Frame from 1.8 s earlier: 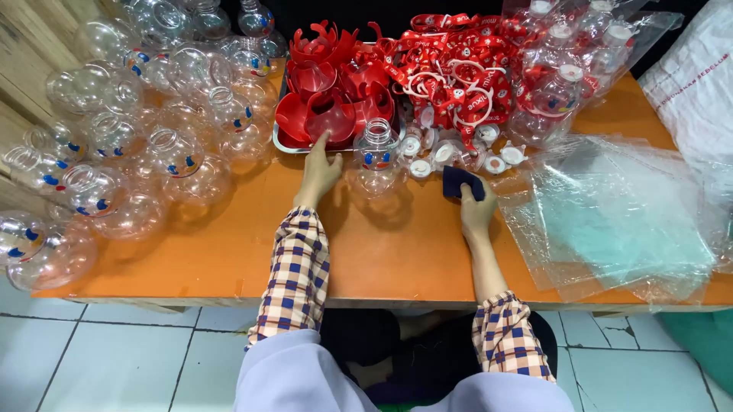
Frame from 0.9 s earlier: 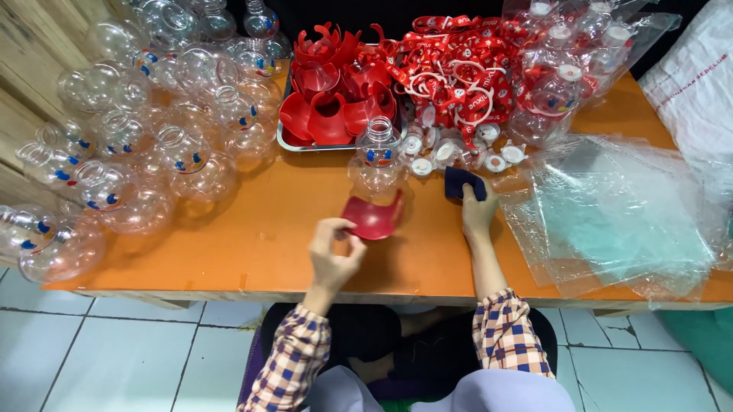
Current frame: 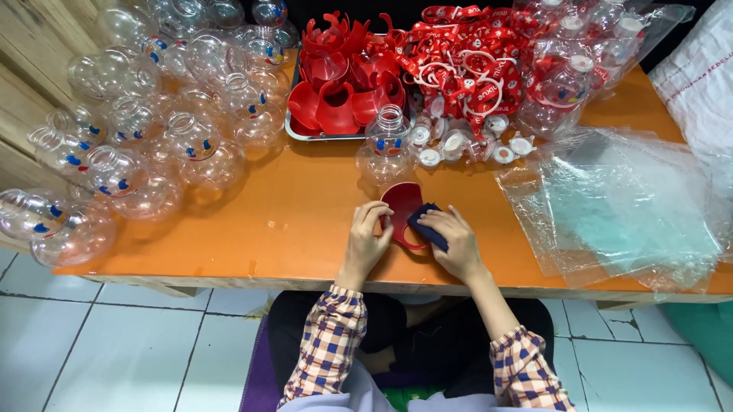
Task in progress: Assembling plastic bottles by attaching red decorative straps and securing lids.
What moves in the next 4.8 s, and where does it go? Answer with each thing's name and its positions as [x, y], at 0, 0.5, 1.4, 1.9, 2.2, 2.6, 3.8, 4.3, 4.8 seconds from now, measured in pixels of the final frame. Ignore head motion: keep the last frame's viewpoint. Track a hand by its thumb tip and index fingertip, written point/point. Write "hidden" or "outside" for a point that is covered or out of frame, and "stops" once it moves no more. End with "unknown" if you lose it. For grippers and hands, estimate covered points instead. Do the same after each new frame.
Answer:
dark blue cloth: [428, 225] [421, 226] [424, 236] [421, 230] [459, 234] [431, 229] [426, 234] [476, 231] [427, 239]
left hand: [386, 219]/[390, 212] [412, 242]/[402, 198] [411, 242]/[383, 187] [410, 241]/[384, 187] [409, 243]/[383, 188] [411, 241]/[383, 186] [412, 242]/[383, 187] [411, 247]/[384, 192] [400, 229]/[389, 206]
right hand: [433, 238]/[417, 222] [424, 239]/[410, 221] [427, 246]/[417, 234] [423, 248]/[411, 224] [453, 234]/[443, 233] [430, 245]/[422, 222] [416, 247]/[418, 225] [494, 219]/[492, 229] [422, 265]/[411, 231]

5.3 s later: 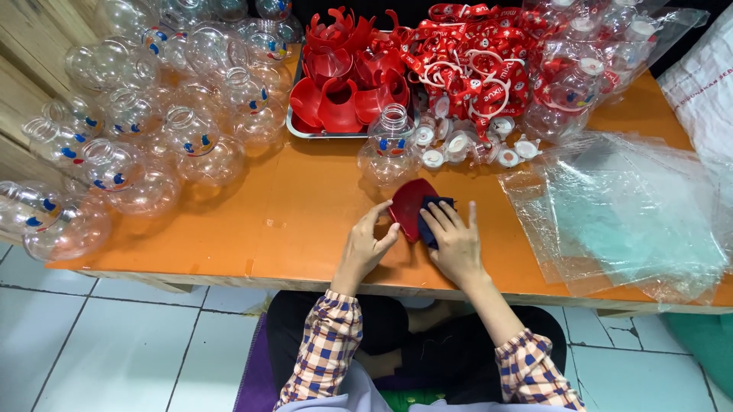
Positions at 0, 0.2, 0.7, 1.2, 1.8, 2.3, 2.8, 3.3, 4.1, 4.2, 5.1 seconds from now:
dark blue cloth: [433, 221] [421, 225] [430, 224] [433, 228] [429, 222] [425, 215] [417, 232] [412, 224] [424, 234] [426, 224] [410, 228]
left hand: [398, 226]/[392, 201] [416, 254]/[395, 198] [416, 245]/[388, 195] [414, 239]/[393, 191] [412, 237]/[387, 191] [411, 235]/[385, 191] [409, 237]/[382, 191] [404, 232]/[384, 195] [396, 226]/[384, 193] [393, 224]/[382, 192] [410, 263]/[390, 194]
right hand: [434, 239]/[421, 211] [410, 249]/[406, 217] [418, 246]/[418, 215] [418, 239]/[422, 226] [426, 244]/[419, 217] [416, 242]/[413, 216] [412, 256]/[410, 235] [413, 251]/[400, 230] [428, 252]/[415, 241] [429, 244]/[418, 231] [411, 256]/[398, 229]

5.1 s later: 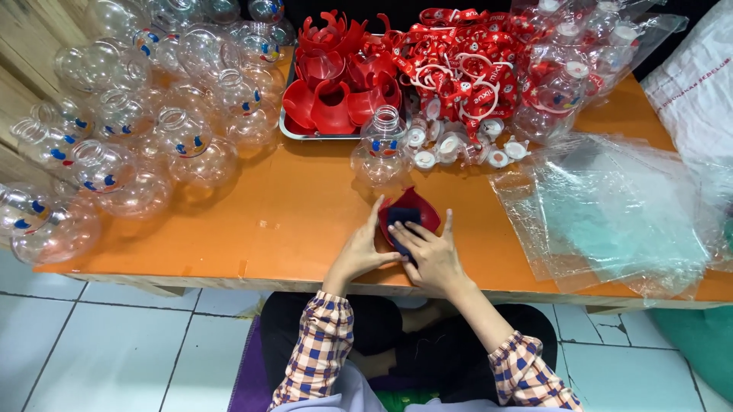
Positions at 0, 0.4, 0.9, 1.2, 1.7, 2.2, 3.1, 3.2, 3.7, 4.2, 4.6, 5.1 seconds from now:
dark blue cloth: [403, 228] [416, 221] [411, 236] [408, 222] [420, 220] [425, 221] [393, 220] [391, 222] [400, 224] [411, 208] [403, 223] [400, 211]
left hand: [403, 262]/[383, 194] [408, 261]/[387, 194] [407, 257]/[388, 197] [407, 260]/[387, 194] [409, 254]/[386, 206] [406, 244]/[380, 194] [397, 248]/[378, 196] [398, 248]/[379, 196] [393, 241]/[375, 194] stops
right hand: [404, 256]/[391, 229] [403, 253]/[402, 221] [416, 259]/[401, 243] [405, 260]/[393, 222] [410, 252]/[404, 220] [416, 251]/[412, 223] [391, 260]/[380, 221] [391, 260]/[379, 224] [393, 253]/[386, 225] [407, 249]/[400, 202] [402, 257]/[393, 226] [398, 260]/[387, 215]

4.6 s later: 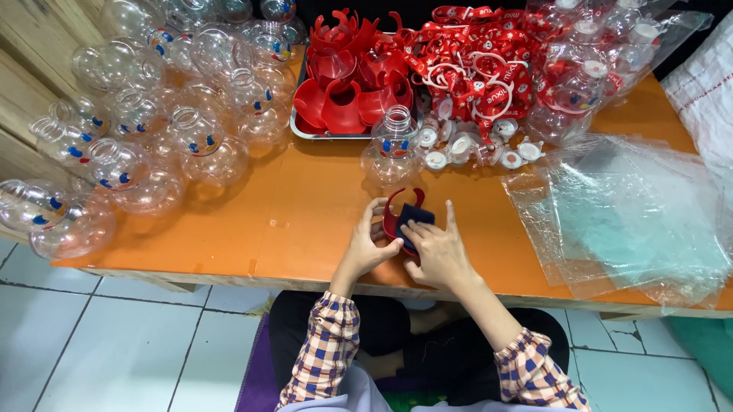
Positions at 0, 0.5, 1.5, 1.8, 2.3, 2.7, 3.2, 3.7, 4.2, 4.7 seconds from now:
red curved plastic shell: [407, 223] [406, 221] [411, 217] [408, 221] [417, 223] [414, 222] [411, 225] [419, 226] [426, 230] [409, 218]
dark blue cloth: [413, 224] [411, 212] [397, 212] [414, 225] [411, 232] [416, 213] [430, 220] [420, 239] [463, 242] [470, 218]
left hand: [403, 245]/[387, 201] [403, 244]/[388, 198] [405, 241]/[387, 197] [407, 242]/[388, 198] [409, 251]/[392, 202] [409, 250]/[391, 203] [412, 251]/[392, 203] [413, 249]/[391, 203] [407, 238]/[406, 225] [397, 229]/[389, 210]
right hand: [411, 259]/[403, 227] [407, 262]/[397, 216] [396, 259]/[385, 215] [410, 256]/[405, 232] [412, 263]/[402, 239] [408, 255]/[400, 220] [416, 258]/[417, 229] [415, 252]/[417, 246] [439, 235]/[436, 232] [477, 226]/[472, 212]

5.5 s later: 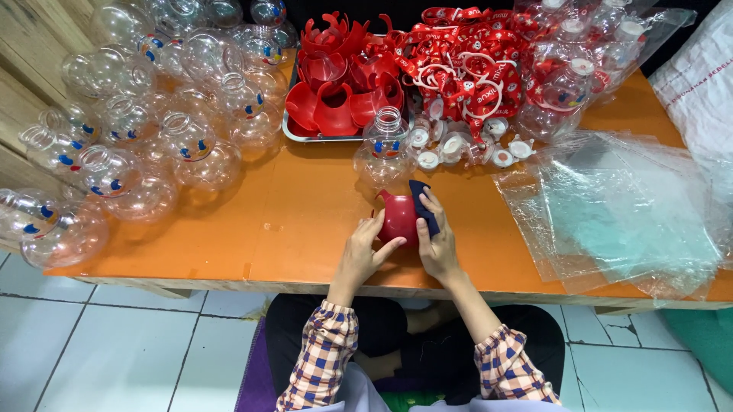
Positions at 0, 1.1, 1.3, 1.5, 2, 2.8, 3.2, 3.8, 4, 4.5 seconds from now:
dark blue cloth: [424, 207] [412, 215] [429, 209] [399, 225] [404, 207] [408, 216] [420, 207] [427, 201] [398, 218] [424, 202]
left hand: [403, 243]/[388, 210] [402, 241]/[387, 210] [404, 244]/[388, 212] [395, 245]/[392, 225] [395, 244]/[395, 235] [392, 237]/[382, 210] [398, 241]/[391, 216] [396, 241]/[390, 212] [391, 244]/[394, 225] [399, 242]/[396, 223]
right hand: [422, 220]/[420, 197] [402, 233]/[398, 206] [420, 223]/[419, 196] [385, 248]/[378, 224] [384, 224]/[382, 200] [396, 238]/[391, 214] [408, 228]/[404, 202] [421, 214]/[417, 189] [384, 241]/[376, 218] [415, 215]/[412, 189]

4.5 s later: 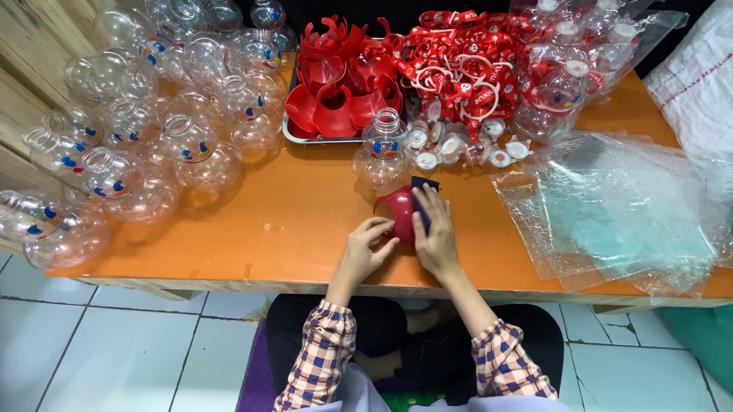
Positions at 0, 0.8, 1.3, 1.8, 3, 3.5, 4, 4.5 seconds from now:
red curved plastic shell: [400, 214] [402, 224] [404, 225] [406, 227] [403, 238] [402, 242] [394, 226] [395, 226]
dark blue cloth: [424, 201] [410, 213] [423, 205] [418, 202] [419, 213] [419, 217] [412, 221] [407, 203]
left hand: [399, 241]/[396, 222] [402, 253]/[383, 201] [407, 260]/[385, 205] [403, 259]/[393, 214] [403, 246]/[380, 226] [412, 248]/[389, 218] [406, 257]/[376, 200] [410, 253]/[377, 206]
right hand: [415, 214]/[412, 189] [401, 231]/[392, 209] [420, 203]/[408, 197] [421, 210]/[405, 193] [420, 209]/[406, 206] [423, 215]/[409, 208] [402, 253]/[397, 224] [403, 207]/[402, 183]

